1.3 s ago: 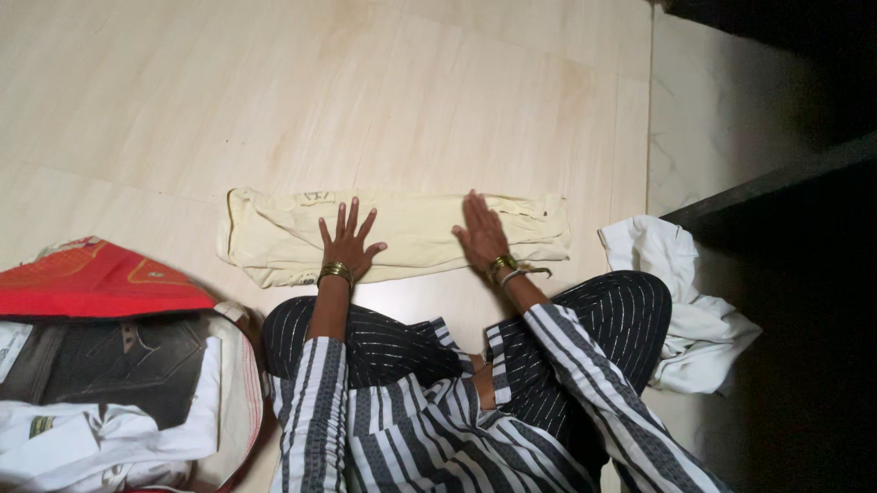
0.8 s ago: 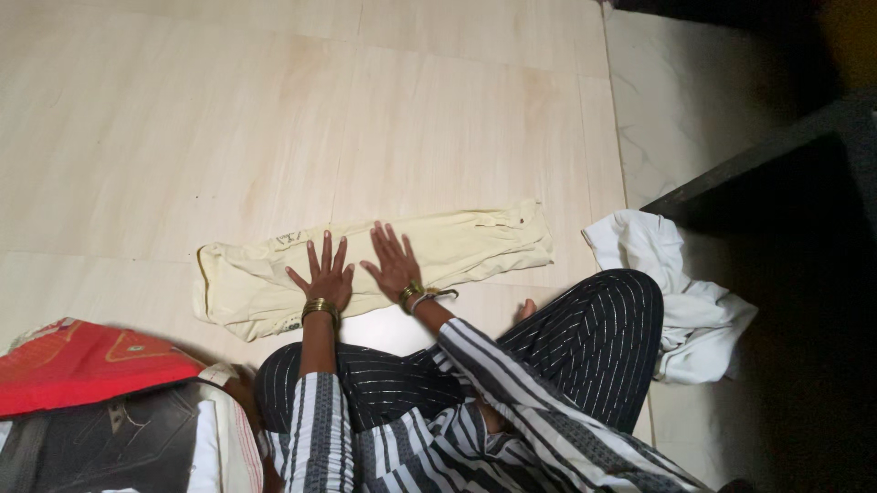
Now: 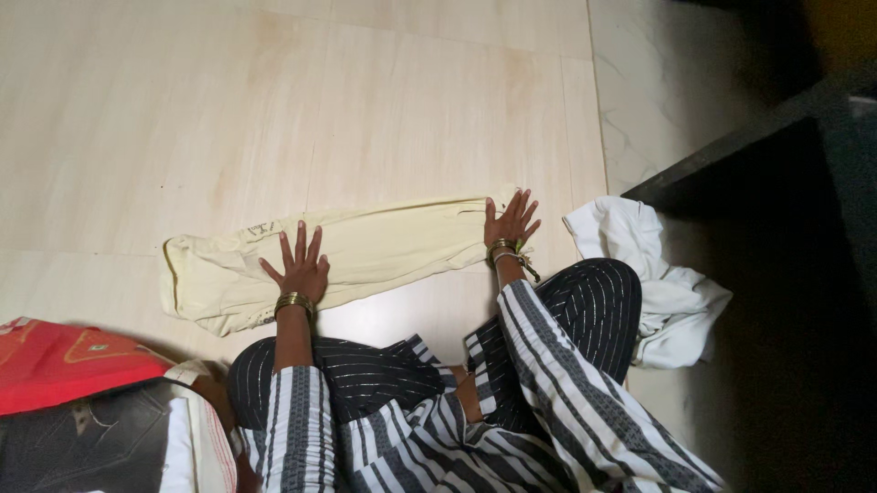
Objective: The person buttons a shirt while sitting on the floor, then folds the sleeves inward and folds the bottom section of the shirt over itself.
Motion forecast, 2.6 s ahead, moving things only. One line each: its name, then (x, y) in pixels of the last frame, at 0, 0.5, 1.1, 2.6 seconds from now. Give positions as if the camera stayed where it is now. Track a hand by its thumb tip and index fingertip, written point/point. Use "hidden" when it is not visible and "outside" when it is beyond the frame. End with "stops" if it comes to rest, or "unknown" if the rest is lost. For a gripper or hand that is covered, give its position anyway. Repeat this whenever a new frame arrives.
left hand: (323, 258)/(319, 228) (385, 253)/(356, 229) (305, 243)/(277, 219) (382, 265)/(362, 234)
right hand: (489, 201)/(522, 191) (365, 248)/(366, 216) (457, 220)/(471, 193) (385, 253)/(397, 220)

